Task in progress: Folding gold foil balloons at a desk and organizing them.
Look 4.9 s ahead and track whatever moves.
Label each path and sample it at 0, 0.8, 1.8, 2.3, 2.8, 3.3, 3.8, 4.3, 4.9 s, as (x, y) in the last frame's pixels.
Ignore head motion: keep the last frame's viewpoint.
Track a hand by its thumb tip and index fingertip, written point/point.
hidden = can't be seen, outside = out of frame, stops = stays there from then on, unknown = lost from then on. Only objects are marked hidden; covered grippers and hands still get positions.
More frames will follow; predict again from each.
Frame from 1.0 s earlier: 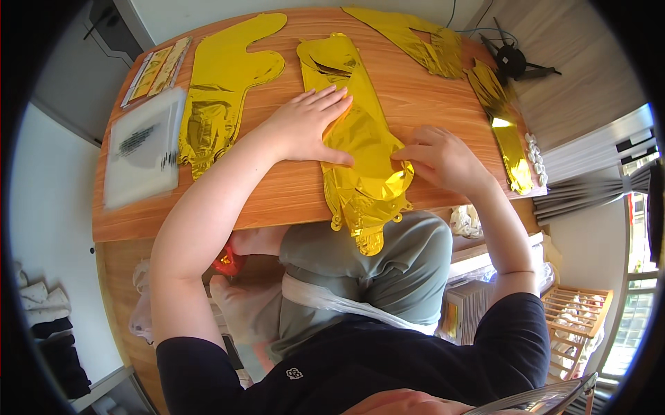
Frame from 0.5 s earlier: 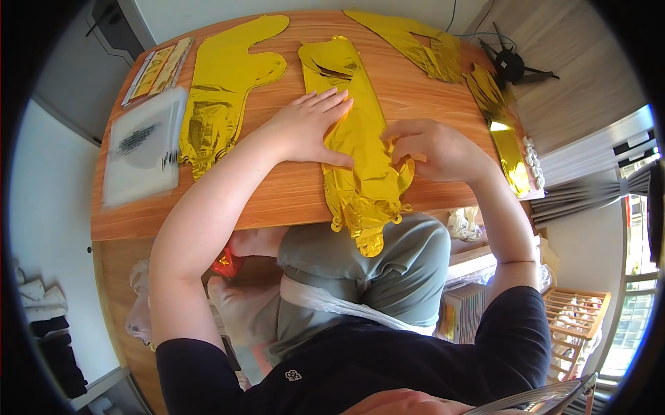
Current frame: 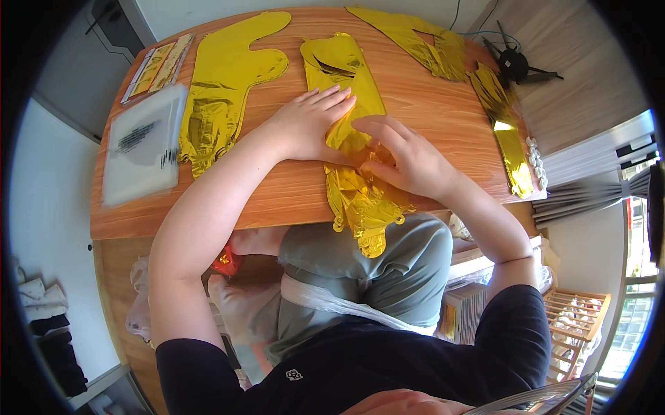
gold foil letter balloon bundle: (355, 140) (356, 138) (359, 139) (362, 139) (369, 159) (367, 171) (363, 170) (362, 170) (366, 175)
right hand: (373, 162)/(362, 139) (374, 175)/(364, 154) (385, 167)/(382, 126) (412, 157)/(394, 148) (417, 192)/(404, 176) (407, 217)/(394, 189) (402, 212)/(376, 197) (402, 214)/(378, 199) (406, 217)/(400, 205)

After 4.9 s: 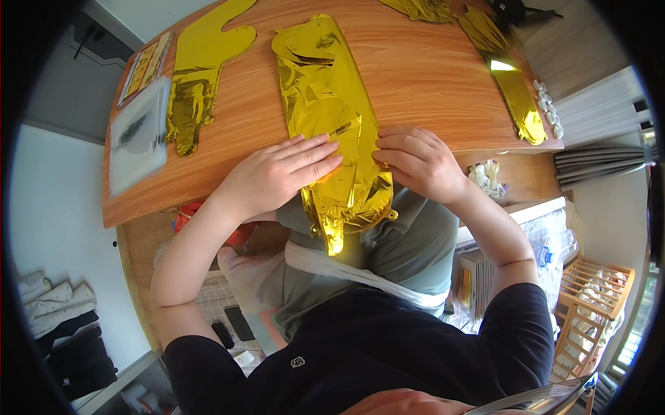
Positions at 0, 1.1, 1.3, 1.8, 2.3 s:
left hand: (311, 174)/(336, 156) (308, 175)/(335, 159) (311, 177)/(337, 160) (310, 178)/(335, 161) (299, 181)/(327, 159)
right hand: (392, 166)/(380, 152) (393, 172)/(386, 162) (393, 170)/(383, 160) (373, 170)/(360, 155) (379, 156)/(362, 130)

